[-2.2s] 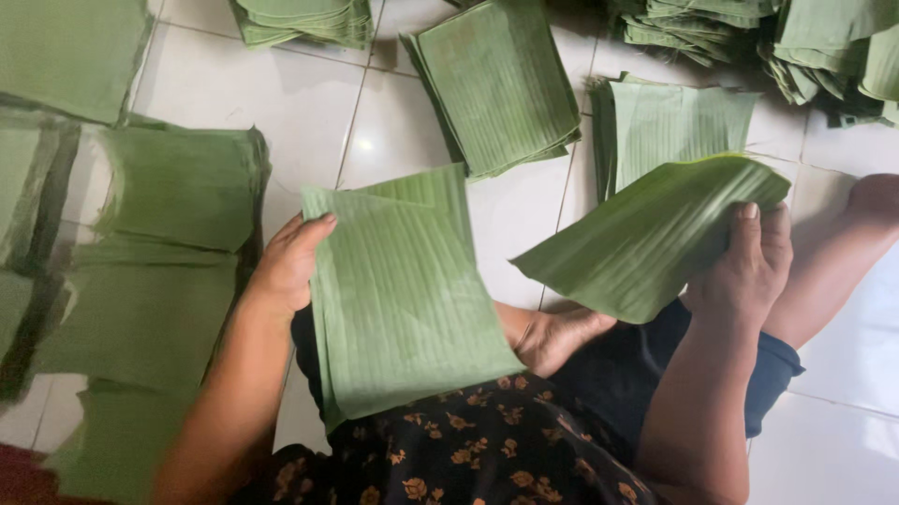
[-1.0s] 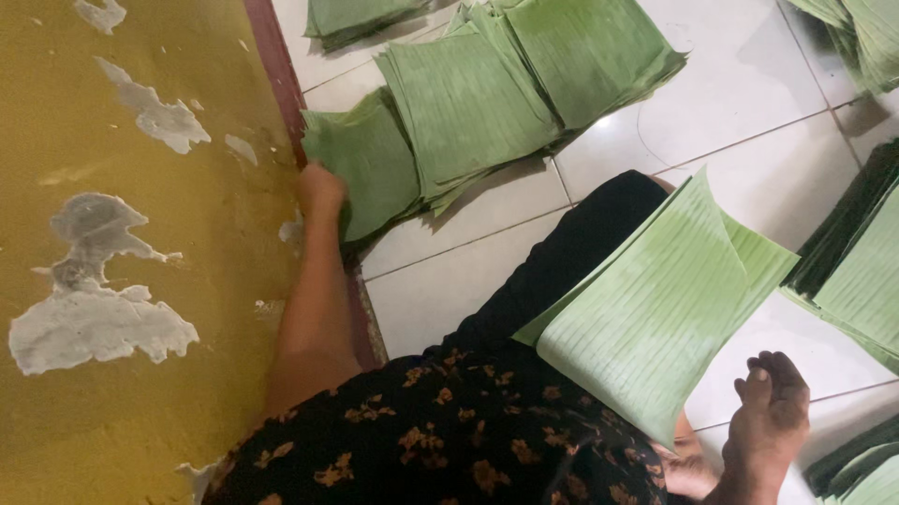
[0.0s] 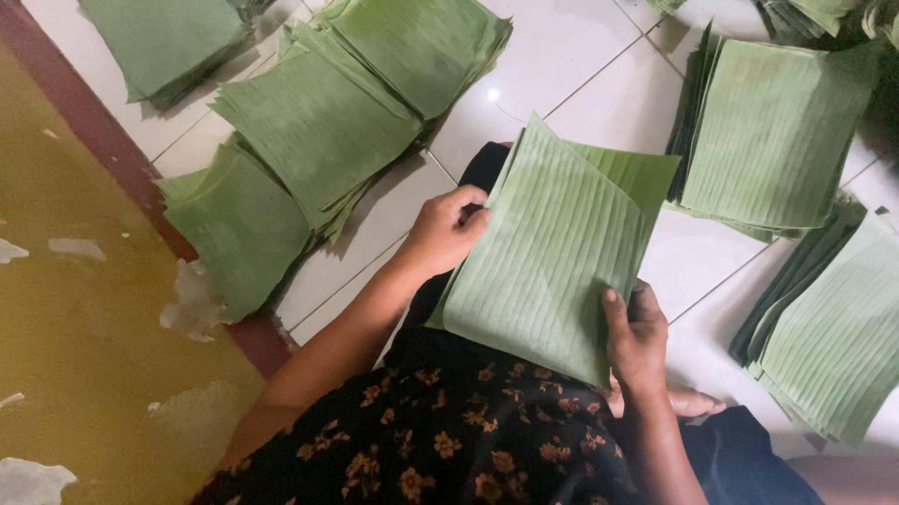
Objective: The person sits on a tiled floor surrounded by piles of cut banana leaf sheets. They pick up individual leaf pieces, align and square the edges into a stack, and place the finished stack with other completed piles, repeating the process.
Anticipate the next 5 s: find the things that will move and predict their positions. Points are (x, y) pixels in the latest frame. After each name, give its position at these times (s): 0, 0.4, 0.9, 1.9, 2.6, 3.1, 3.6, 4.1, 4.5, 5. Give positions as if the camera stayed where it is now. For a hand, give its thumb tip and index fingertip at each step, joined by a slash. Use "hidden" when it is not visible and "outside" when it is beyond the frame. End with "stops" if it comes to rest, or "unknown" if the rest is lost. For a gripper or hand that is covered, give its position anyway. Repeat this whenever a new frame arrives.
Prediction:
pale green banana leaf sheet: (545, 260) (525, 259) (343, 103) (332, 102) (507, 256) (334, 108) (323, 136) (305, 127) stops
ribbed green banana leaf sheet: (632, 182) (613, 181) hidden hidden (589, 189) (667, 234) (656, 242) (640, 226) (434, 5) (416, 32)
left hand: (489, 213)/(486, 204) (477, 213)/(477, 202) (279, 100)/(275, 84) (263, 102)/(258, 81) (466, 211)/(468, 193) (274, 116)/(277, 111) (292, 134)/(249, 111) (563, 185)/(553, 174) outside (405, 24)/outside
right hand: (608, 293)/(608, 286) (590, 289)/(592, 282) (625, 292)/(620, 280) (633, 272)/(632, 261) (596, 269)/(603, 250) (698, 283)/(706, 263) (684, 283)/(691, 268) (681, 259)/(681, 246) (659, 290)/(658, 280) (650, 287)/(652, 278)

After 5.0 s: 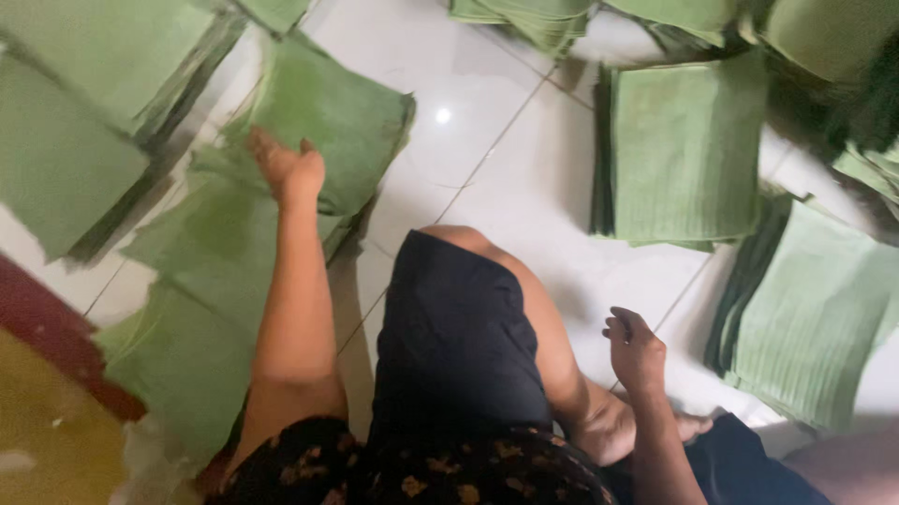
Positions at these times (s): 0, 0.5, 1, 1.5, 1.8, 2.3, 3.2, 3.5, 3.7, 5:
flat stack of banana leaf sheets: (684, 151) (684, 151) (672, 147) (673, 134) (679, 106) (670, 161) stops
thick bundle of banana leaf sheets: hidden outside outside outside outside outside (690, 60) (801, 331) (852, 376) (749, 324)
left hand: (310, 128)/(252, 115) (626, 167)/(583, 129) (623, 183)/(589, 185) (607, 158)/(578, 122) (583, 121)/(564, 117) (595, 116)/(578, 104) (672, 135)/(665, 71) (723, 306)/(777, 276) (738, 341)/(772, 305) (672, 292)/(699, 262)
right hand: (614, 321)/(615, 309) (730, 233)/(777, 210) (718, 173)/(754, 161) (691, 130)/(743, 87) (512, 49)/outside (525, 6)/outside (799, 125)/(795, 91) (837, 360)/(834, 320) (807, 392)/(845, 375) (742, 334)/(754, 320)

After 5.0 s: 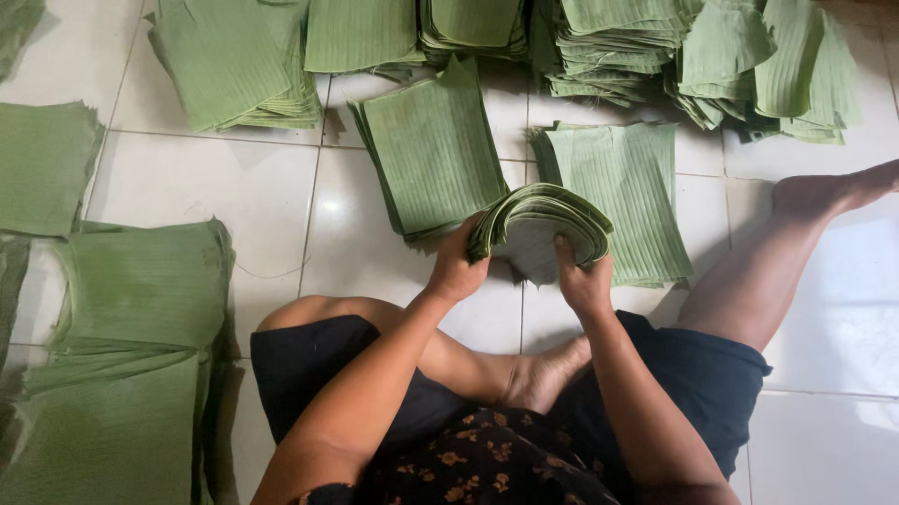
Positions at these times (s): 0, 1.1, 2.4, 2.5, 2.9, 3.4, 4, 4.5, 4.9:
thick bundle of banana leaf sheets: (541, 231) (514, 255) (527, 233) (528, 233) (520, 251) (506, 245) (530, 239) (527, 249) (526, 247)
left hand: (491, 242)/(490, 209) (481, 245)/(479, 208) (473, 239)/(471, 222) (473, 239)/(471, 221) (465, 243)/(468, 229) (456, 252)/(463, 228) (468, 239)/(471, 224) (481, 255)/(482, 218) (485, 245)/(485, 223)
right hand: (559, 241)/(560, 226) (524, 188)/(523, 176) (674, 256)/(679, 243) (646, 246)/(646, 229) (555, 277)/(618, 200) (534, 250)/(541, 228) (547, 272)/(552, 248) (550, 268)/(547, 256) (567, 257)/(583, 202)

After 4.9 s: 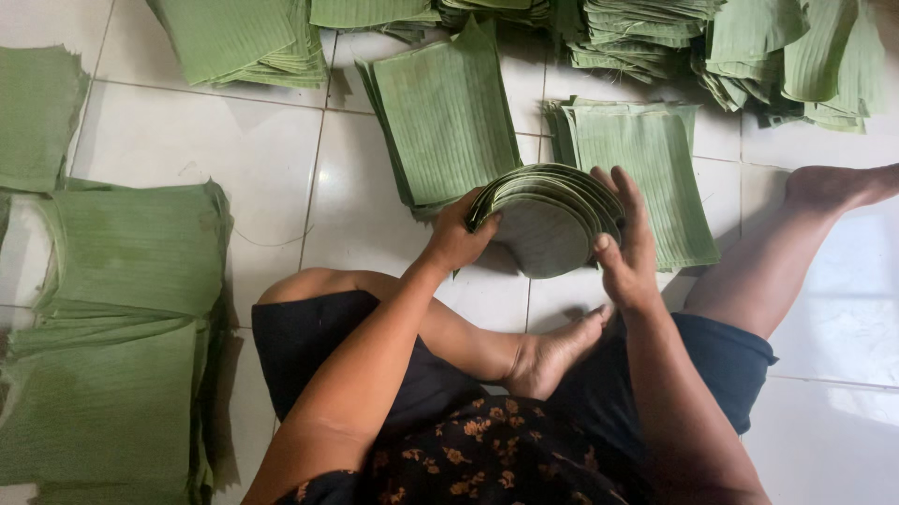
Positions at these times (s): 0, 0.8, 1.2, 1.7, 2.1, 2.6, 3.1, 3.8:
thick bundle of banana leaf sheets: (545, 220) (528, 225) (536, 228) (433, 157) (280, 127) (344, 134) (361, 147) (345, 165)
light green banana leaf sheet: hidden (535, 172) (741, 127) (645, 93) (462, 115) (443, 100) stops
left hand: (496, 218)/(497, 196) (504, 217)/(498, 189) (494, 209)/(494, 194) (360, 164)/(353, 151) (226, 164)/(203, 152) (284, 164)/(270, 156) (315, 168)/(303, 144) (319, 174)/(306, 138)
right hand: (589, 232)/(608, 176) (548, 157)/(548, 145) (791, 32)/(800, 25) (728, 155)/(724, 154) (514, 174)/(510, 176) (429, 223)/(474, 169) (401, 145)/(407, 100) (350, 108)/(339, 89)

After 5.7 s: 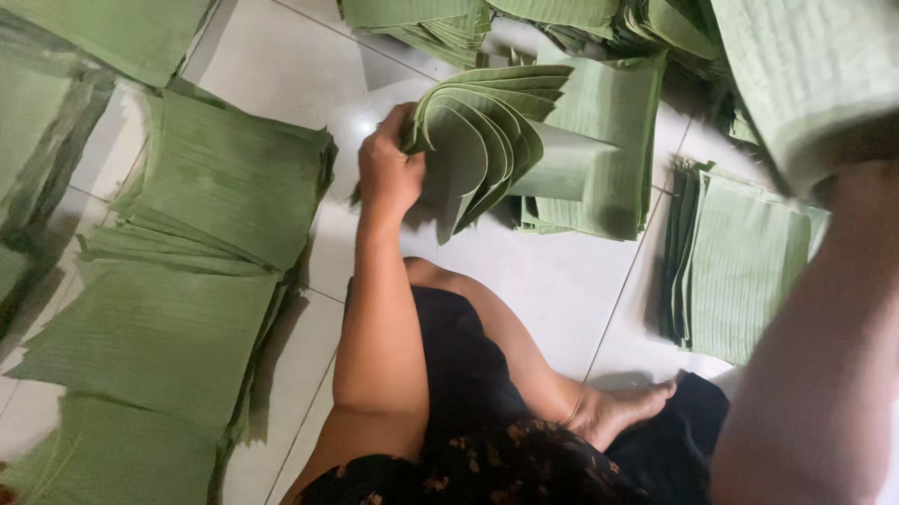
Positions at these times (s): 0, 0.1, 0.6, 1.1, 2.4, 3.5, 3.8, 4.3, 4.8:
thick bundle of banana leaf sheets: (475, 144) (462, 142) (446, 140) (439, 140) (744, 396) (710, 343) (673, 308) (676, 283) (511, 129)
light green banana leaf sheet: (808, 77) (794, 80) (602, 145) (607, 151) stops
left hand: (418, 132)/(418, 108) (397, 131)/(399, 106) (385, 139)/(383, 115) (378, 141)/(375, 114) (664, 339)/(711, 312) (640, 317)/(664, 297) (631, 300)/(653, 261) (623, 273)/(623, 249) (443, 133)/(437, 102)
right hand: outside/(870, 96) (846, 134)/(813, 133) (605, 236)/(603, 230) (543, 122)/(557, 109) (756, 377)/(784, 368) (683, 351)/(788, 339) (654, 326)/(668, 310) (714, 303)/(722, 290) (532, 148)/(537, 138)

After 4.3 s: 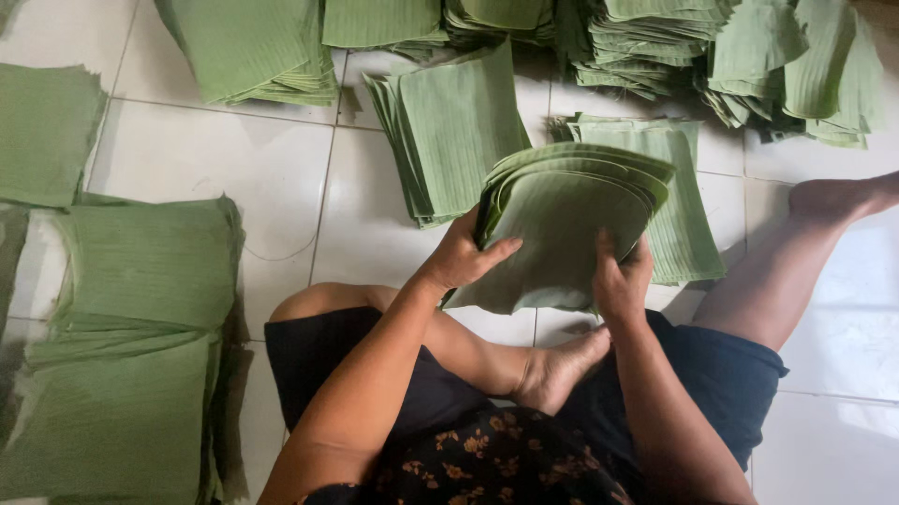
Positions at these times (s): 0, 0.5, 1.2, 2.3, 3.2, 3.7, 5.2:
thick bundle of banana leaf sheets: (562, 224) (364, 139) (331, 143) (334, 136) (340, 142) (350, 145) (343, 153)
light green banana leaf sheet: hidden hidden hidden (489, 44) (422, 134) stops
left hand: (510, 231)/(505, 210) (300, 160)/(287, 136) (310, 162)/(286, 137) (296, 149)/(281, 138) (295, 157)/(287, 146) (298, 168)/(293, 155) (310, 159)/(303, 142)
right hand: (602, 230)/(607, 217) (394, 149)/(397, 140) (317, 86)/(295, 62) (564, 135)/(564, 136) (471, 257)/(484, 237) (370, 144)/(380, 115) (332, 100)/(323, 85)

